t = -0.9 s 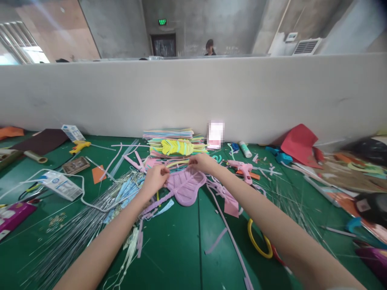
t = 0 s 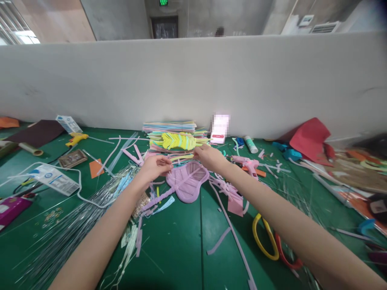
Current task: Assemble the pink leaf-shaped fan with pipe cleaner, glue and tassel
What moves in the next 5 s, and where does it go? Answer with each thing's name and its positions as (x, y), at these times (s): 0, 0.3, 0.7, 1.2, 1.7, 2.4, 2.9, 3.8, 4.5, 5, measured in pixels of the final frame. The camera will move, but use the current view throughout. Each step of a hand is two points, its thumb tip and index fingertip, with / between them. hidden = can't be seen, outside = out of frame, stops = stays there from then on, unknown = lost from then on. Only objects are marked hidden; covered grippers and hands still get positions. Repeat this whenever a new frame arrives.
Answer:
thin silvery wire strand: (183, 159) (198, 151) (215, 153) (212, 163) (223, 168) (221, 162) (220, 163) (219, 159) (226, 161) (229, 158)
left hand: (174, 166)/(172, 165) (183, 156)/(184, 162) (197, 157)/(201, 165) (202, 153)/(204, 156) (212, 150)/(217, 154) (215, 142)/(213, 153) (211, 144)/(213, 152) (213, 143)/(216, 151) (222, 143)/(222, 157) (219, 139)/(220, 152)
right hand: (195, 156)/(195, 156) (218, 146)/(216, 147) (236, 148)/(230, 149) (229, 174)/(220, 169) (240, 171)/(232, 176) (253, 171)/(241, 182) (242, 174)/(232, 174) (246, 170)/(230, 164) (254, 173)/(240, 177) (253, 176)/(246, 172)

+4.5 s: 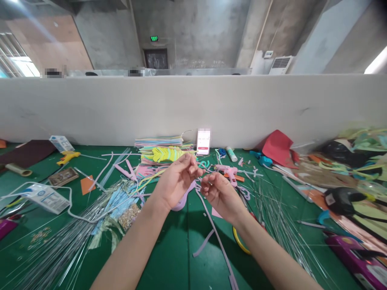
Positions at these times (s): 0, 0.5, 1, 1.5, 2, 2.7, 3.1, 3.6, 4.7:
thin silvery wire strand: (197, 168) (198, 165) (195, 166) (194, 170) (196, 169) (222, 170) (219, 168) (220, 168) (216, 174)
left hand: (193, 155)/(192, 164) (190, 152)/(190, 161) (191, 151)/(189, 162) (192, 155)/(192, 165) (192, 156)/(192, 166) (218, 178)/(215, 193) (218, 173)/(218, 185) (220, 172)/(216, 188) (216, 166)/(219, 177)
right hand: (216, 175)/(210, 180) (215, 178)/(212, 175) (216, 175)/(214, 181) (205, 179)/(198, 186) (208, 176)/(199, 187) (237, 166)/(233, 167) (233, 166)/(225, 169) (236, 168)/(224, 170) (231, 169)/(228, 168)

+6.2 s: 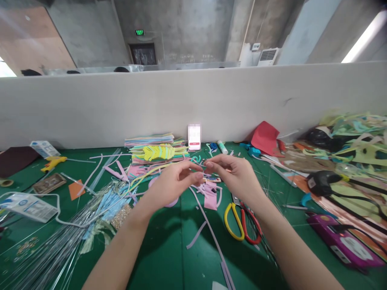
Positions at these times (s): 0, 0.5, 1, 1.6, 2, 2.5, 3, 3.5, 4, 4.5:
thin silvery wire strand: (203, 167) (202, 167) (204, 166) (204, 170) (203, 172) (203, 172) (202, 171) (200, 170) (197, 172) (197, 175)
left hand: (202, 172)/(203, 173) (198, 177)/(197, 186) (202, 174)/(202, 183) (212, 183)/(211, 194) (213, 191)/(211, 195) (210, 181)/(211, 194) (208, 181)/(209, 194) (204, 174)/(204, 193) (206, 179)/(204, 198) (204, 183)/(200, 201)
right hand: (207, 163)/(205, 168) (209, 168)/(206, 163) (209, 163)/(207, 158) (209, 167)/(206, 167) (209, 168)/(205, 171) (209, 169)/(212, 177) (208, 170)/(207, 173) (208, 172)/(204, 175) (202, 178)/(196, 169) (200, 183)/(193, 178)

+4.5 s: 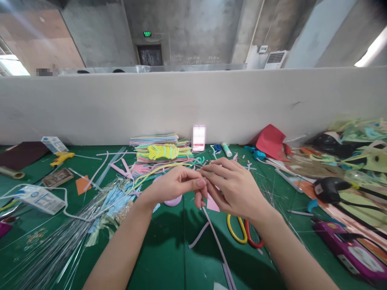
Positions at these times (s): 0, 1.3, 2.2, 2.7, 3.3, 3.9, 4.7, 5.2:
thin silvery wire strand: (202, 174) (206, 161) (204, 167) (204, 163) (201, 160) (201, 166) (199, 169) (210, 169)
left hand: (210, 182)/(205, 200) (203, 166)/(201, 174) (209, 172)/(202, 183) (204, 165)/(202, 176) (202, 161)/(199, 166) (209, 168)/(200, 174) (201, 175)/(198, 178) (204, 178)/(200, 182)
right hand: (205, 183)/(198, 177) (219, 153)/(213, 155) (211, 161)/(206, 173) (218, 156)/(210, 164) (208, 162)/(204, 155) (207, 167)/(204, 168) (202, 169)/(202, 168) (209, 165)/(209, 165)

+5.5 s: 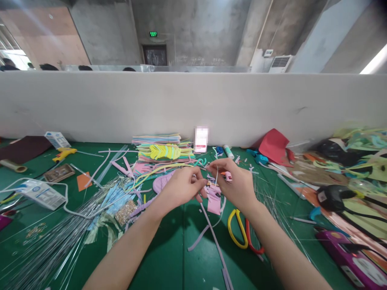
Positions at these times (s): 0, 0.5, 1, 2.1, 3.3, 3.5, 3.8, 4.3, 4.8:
thin silvery wire strand: (213, 173) (206, 174) (211, 175) (212, 169) (207, 168) (209, 166) (208, 165) (210, 165) (204, 164)
left hand: (207, 183)/(202, 187) (208, 182)/(202, 186) (208, 182)/(204, 185) (208, 172)/(205, 177) (197, 173)/(200, 168) (202, 170)/(202, 175) (200, 168)/(198, 178) (205, 169)/(199, 179) (203, 160)/(200, 175)
right hand: (212, 168)/(210, 167) (208, 172)/(208, 172) (209, 174)/(208, 175) (218, 166)/(216, 167) (219, 167)/(213, 170) (225, 164)/(219, 167) (224, 164)/(218, 166) (220, 164)/(220, 164) (214, 166)/(215, 158)

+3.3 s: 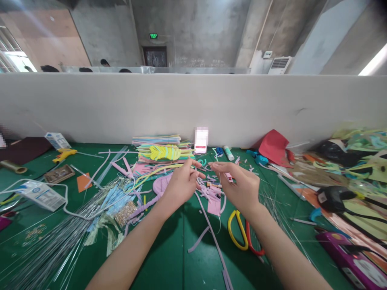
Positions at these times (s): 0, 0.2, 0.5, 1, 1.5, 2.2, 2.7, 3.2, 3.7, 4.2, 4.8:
thin silvery wire strand: (207, 168) (209, 167) (208, 166) (209, 166) (204, 165) (197, 173) (192, 180) (197, 178) (199, 162) (200, 170) (201, 168)
left hand: (197, 174)/(200, 169) (202, 171)/(202, 176) (200, 169)/(198, 179) (204, 170)/(199, 180) (203, 161)/(200, 176) (176, 194)/(178, 194) (191, 171)/(189, 175) (201, 169)/(200, 173) (185, 157)/(183, 162) (202, 162)/(199, 169) (204, 160)/(203, 165)
right hand: (219, 168)/(212, 171) (225, 164)/(218, 167) (224, 164)/(218, 167) (220, 165)/(220, 164) (213, 166)/(214, 159) (221, 159)/(208, 158) (202, 173)/(195, 192) (194, 183)/(199, 189) (224, 156)/(226, 159) (202, 177)/(199, 176) (202, 175)/(197, 177)

